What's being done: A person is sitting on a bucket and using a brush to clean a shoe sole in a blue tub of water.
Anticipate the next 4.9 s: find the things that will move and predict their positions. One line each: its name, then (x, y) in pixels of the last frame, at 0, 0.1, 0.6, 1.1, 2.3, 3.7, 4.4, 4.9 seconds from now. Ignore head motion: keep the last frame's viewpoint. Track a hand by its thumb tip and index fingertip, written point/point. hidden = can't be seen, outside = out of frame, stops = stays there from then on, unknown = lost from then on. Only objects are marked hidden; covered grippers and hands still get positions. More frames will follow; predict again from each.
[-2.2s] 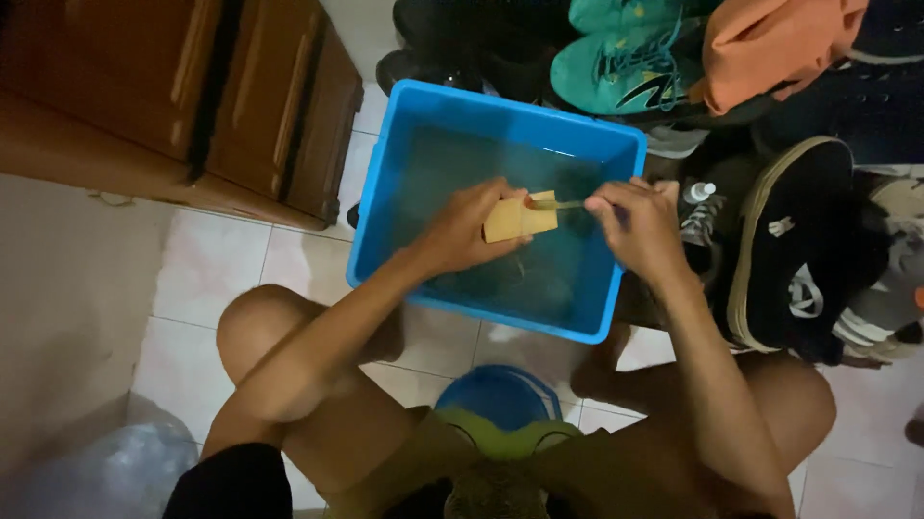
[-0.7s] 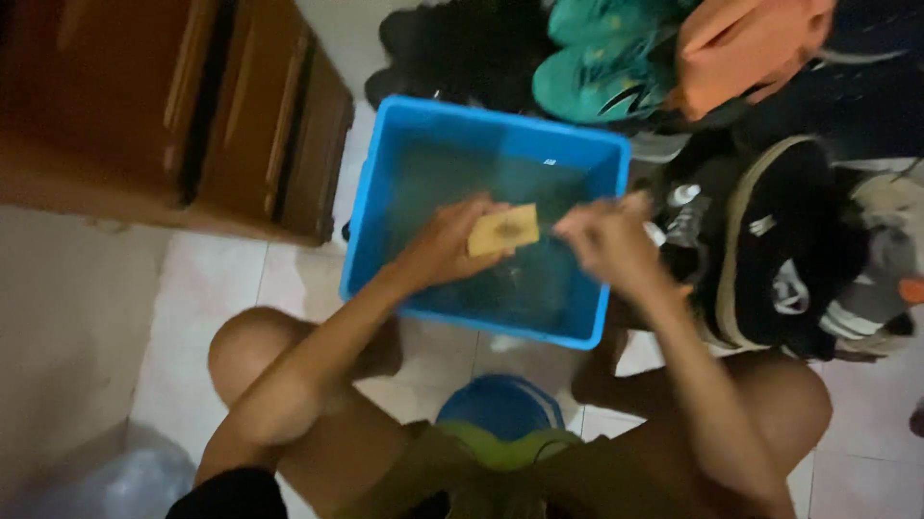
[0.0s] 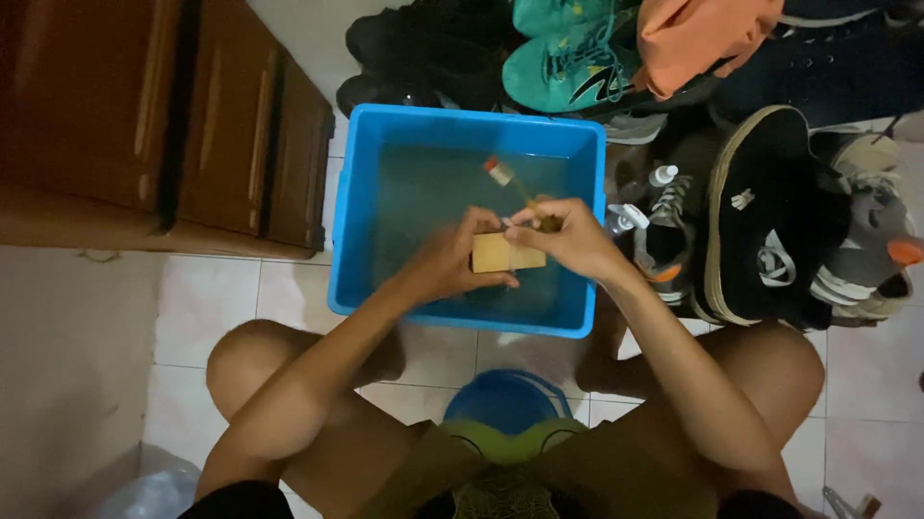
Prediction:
yellow wooden block brush: (508, 252) (508, 255) (511, 248) (491, 205) (451, 191) (487, 214) (485, 218) (488, 228)
yellow toothbrush with red tip: (525, 195) (529, 184) (552, 168) (537, 202) (554, 199) (533, 207) (531, 210) (524, 219)
white shoelace: (510, 251) (513, 252) (515, 243) (499, 208) (453, 192) (484, 219) hidden hidden
left hand: (512, 285)/(492, 225) (513, 287)/(499, 225) (516, 279)/(513, 224) (500, 223)/(483, 188) (466, 213)/(439, 176) (498, 237)/(476, 195) (497, 240)/(477, 201) (498, 250)/(479, 216)
right hand: (511, 235)/(511, 229) (515, 228)/(514, 226) (535, 194)/(525, 203) (515, 227)/(509, 235) (571, 211)/(565, 206) (553, 210)/(543, 213) (549, 214)/(542, 215) (549, 226)/(537, 225)

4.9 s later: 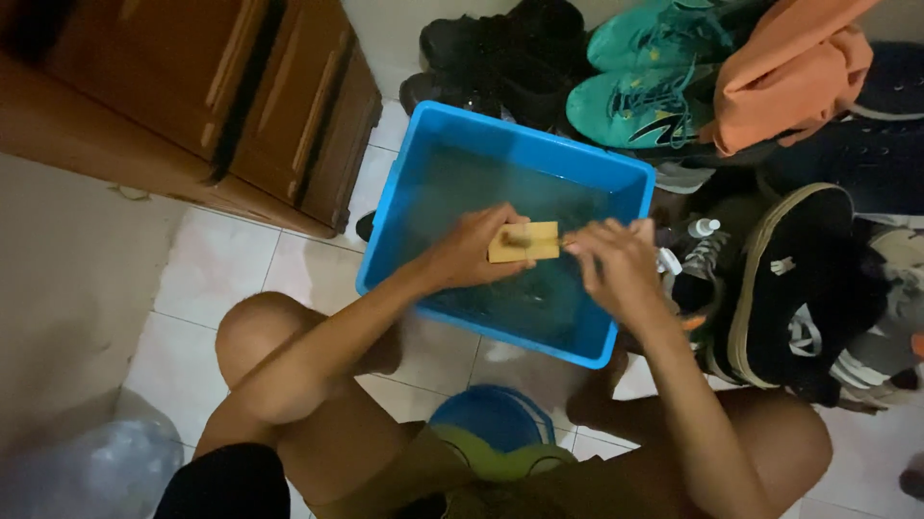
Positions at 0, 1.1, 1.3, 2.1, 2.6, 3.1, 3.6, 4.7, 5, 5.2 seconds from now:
yellow wooden block brush: (524, 242) (521, 239) (521, 240) (519, 236) (520, 238) (522, 239) (525, 245) (546, 277) (522, 214) (527, 217)
yellow toothbrush with red tip: (559, 241) (576, 235) (574, 244) (573, 251) (568, 245) (558, 249) (601, 210) (588, 183) (577, 214) (574, 217)
white shoelace: hidden (523, 245) (522, 245) (521, 236) (523, 239) (525, 242) (525, 245) (549, 269) (526, 218) (532, 221)
left hand: (530, 266)/(517, 229) (526, 265)/(517, 226) (524, 265)/(518, 223) (518, 260)/(520, 215) (521, 262)/(519, 218) (525, 262)/(519, 222) (527, 272)/(526, 221) (543, 310)/(560, 253) (531, 236)/(520, 197) (534, 239)/(521, 200)
right hand: (582, 252)/(571, 249) (593, 239)/(585, 239) (588, 248)/(581, 247) (586, 255)/(580, 256) (584, 254)/(578, 255) (571, 256)/(569, 253) (608, 221)/(599, 228) (561, 219)/(552, 224) (562, 234)/(539, 246) (549, 245)/(539, 243)

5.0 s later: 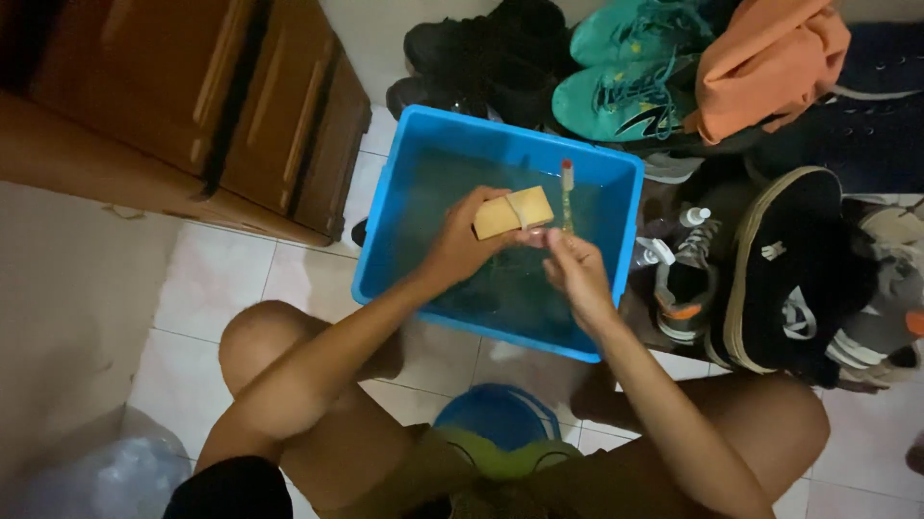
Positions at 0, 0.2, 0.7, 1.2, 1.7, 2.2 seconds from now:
yellow wooden block brush: (513, 213) (518, 215) (517, 227) (429, 137) (480, 185) (516, 230)
yellow toothbrush with red tip: (567, 211) (565, 213) (547, 223) (524, 257) (583, 254) (555, 245)
white shoelace: (517, 216) (523, 220) (523, 234) (469, 195) (482, 190) (517, 234)
left hand: (522, 234)/(510, 196) (525, 237)/(511, 200) (520, 236)/(514, 228) (441, 141)/(426, 141) (497, 205)/(473, 170) (524, 251)/(510, 211)
right hand: (553, 231)/(531, 244) (541, 243)/(531, 241) (524, 248)/(524, 252) (519, 283)/(521, 278) (585, 284)/(587, 282) (563, 248)/(563, 244)

